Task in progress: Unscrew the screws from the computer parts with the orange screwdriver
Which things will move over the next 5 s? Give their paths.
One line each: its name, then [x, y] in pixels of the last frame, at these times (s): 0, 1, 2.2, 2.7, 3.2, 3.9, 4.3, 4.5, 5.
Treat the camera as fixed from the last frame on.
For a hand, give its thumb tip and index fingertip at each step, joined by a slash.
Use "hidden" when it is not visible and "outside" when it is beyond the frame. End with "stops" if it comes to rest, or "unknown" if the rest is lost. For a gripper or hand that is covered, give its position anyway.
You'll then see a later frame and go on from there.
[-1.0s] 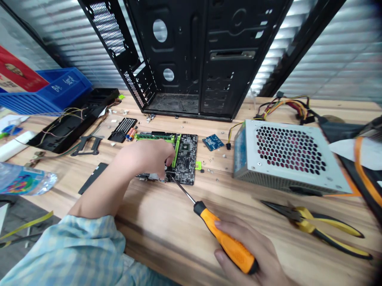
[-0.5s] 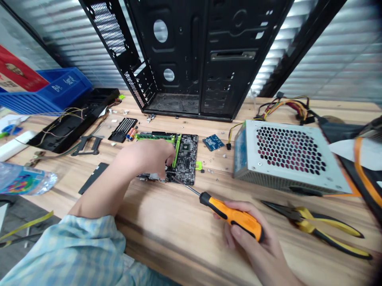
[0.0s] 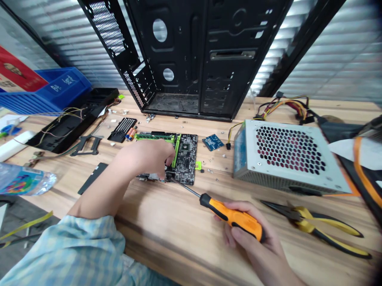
orange and black screwdriver: [221, 210] [217, 213] [219, 212] [221, 204] [219, 199] [221, 195] [218, 196] [218, 195] [221, 198]
left hand: [160, 176]/[167, 165] [161, 176]/[168, 166] [159, 173]/[172, 177] [160, 173]/[171, 175] [160, 174]/[171, 173] [158, 175]/[167, 164] stops
right hand: [232, 226]/[226, 208] [223, 234]/[221, 218] [230, 235]/[227, 218] [236, 217]/[227, 202] [237, 202]/[225, 195] [243, 197]/[228, 192] [239, 197]/[225, 191] [239, 196]/[225, 191] [244, 198]/[228, 196]

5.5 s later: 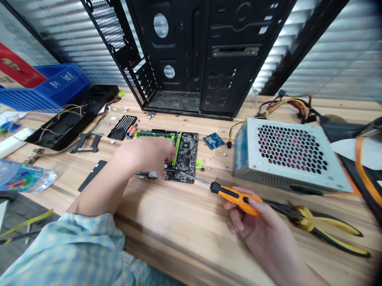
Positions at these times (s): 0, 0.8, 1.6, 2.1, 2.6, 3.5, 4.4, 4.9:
orange and black screwdriver: [223, 192] [223, 192] [219, 186] [216, 187] [204, 182] [184, 173] [179, 177] [180, 174]
green RAM stick: [155, 133] [155, 133] [155, 133] [153, 135] [152, 136] [158, 141] [149, 136] [151, 135]
black motherboard with green slots: [168, 157] [168, 157] [167, 160] [163, 162] [156, 169] stops
left hand: [160, 175]/[168, 163] [167, 175]/[169, 162] [161, 178]/[166, 162] [162, 163]/[162, 155] [138, 138]/[140, 130] [142, 138]/[145, 136] [135, 132]/[133, 135] [138, 132]/[136, 134]
right hand: [247, 197]/[233, 190] [245, 198]/[234, 190] [227, 204]/[225, 183] [222, 210]/[220, 186] [209, 208]/[213, 180] [181, 193]/[191, 172] [179, 200]/[181, 183] [179, 199]/[185, 181]

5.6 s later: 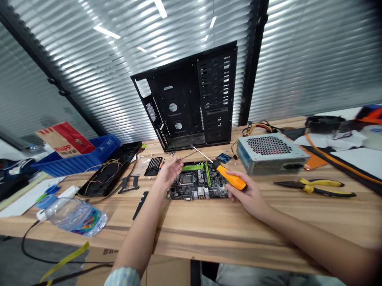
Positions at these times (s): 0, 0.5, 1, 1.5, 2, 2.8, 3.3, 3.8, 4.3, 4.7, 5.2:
orange and black screwdriver: [221, 169] [219, 176] [217, 178] [219, 176] [223, 170] [218, 175] [218, 176] [224, 171] [226, 168] stops
green RAM stick: [186, 156] [187, 155] [185, 145] [187, 147] [185, 149] [180, 160] [184, 163] [184, 164] [185, 161] [181, 155] [186, 164]
left hand: [179, 159]/[179, 159] [178, 160]/[176, 159] [182, 162]/[179, 154] [185, 164]/[182, 156] [185, 165]/[181, 159] [176, 155]/[189, 170] [182, 160]/[192, 177] [182, 161]/[192, 177] [183, 161]/[186, 172] [177, 162]/[175, 167] [179, 165]/[181, 165]
right hand: [226, 185]/[225, 175] [227, 190]/[223, 181] [226, 192]/[221, 183] [226, 188]/[224, 179] [229, 184]/[228, 174] [227, 189]/[223, 175] [227, 188]/[223, 177] [229, 183]/[228, 173] [231, 182]/[230, 170] stops

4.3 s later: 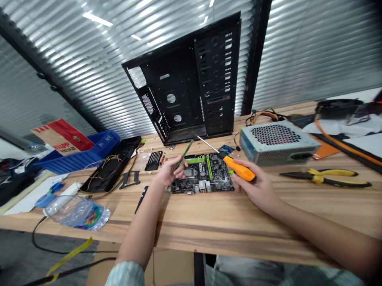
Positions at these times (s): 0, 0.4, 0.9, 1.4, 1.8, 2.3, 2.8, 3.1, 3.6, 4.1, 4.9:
orange and black screwdriver: [227, 160] [227, 161] [228, 161] [227, 161] [226, 160] [227, 161] [226, 162] [226, 162] [226, 162] [226, 162] [236, 161]
left hand: [182, 155]/[186, 166] [177, 156]/[174, 161] [179, 159]/[181, 159] [180, 159]/[182, 158] [176, 157]/[180, 156] [178, 157]/[181, 157] [178, 156]/[180, 157] [178, 157]/[182, 157] [180, 159]/[184, 158] [176, 157]/[179, 158] [177, 158]/[179, 159]
right hand: [232, 175]/[232, 163] [233, 175]/[233, 164] [233, 175]/[233, 164] [232, 174]/[232, 164] [232, 175]/[232, 164] [232, 175]/[232, 166] [232, 175]/[232, 166] [232, 175]/[232, 166] [231, 176]/[232, 166] [233, 175]/[234, 166] [238, 169]/[241, 161]

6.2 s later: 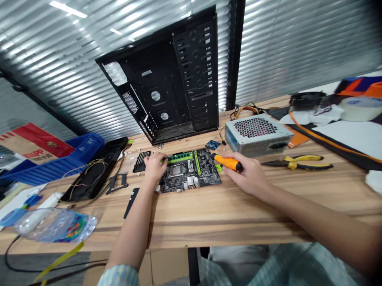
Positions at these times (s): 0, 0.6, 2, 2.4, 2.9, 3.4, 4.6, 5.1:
orange and black screwdriver: [221, 160] [221, 157] [210, 170] [214, 165] [212, 167] stops
left hand: [166, 159]/[168, 159] [166, 160]/[168, 158] [178, 166]/[178, 162] [181, 171]/[181, 166] [181, 171]/[181, 165] stops
right hand: [225, 167]/[222, 158] [223, 165]/[224, 156] [217, 178]/[214, 167] [217, 170]/[217, 163] [216, 174]/[216, 165] [216, 176]/[214, 165] [215, 175]/[214, 165] [215, 178]/[213, 167]

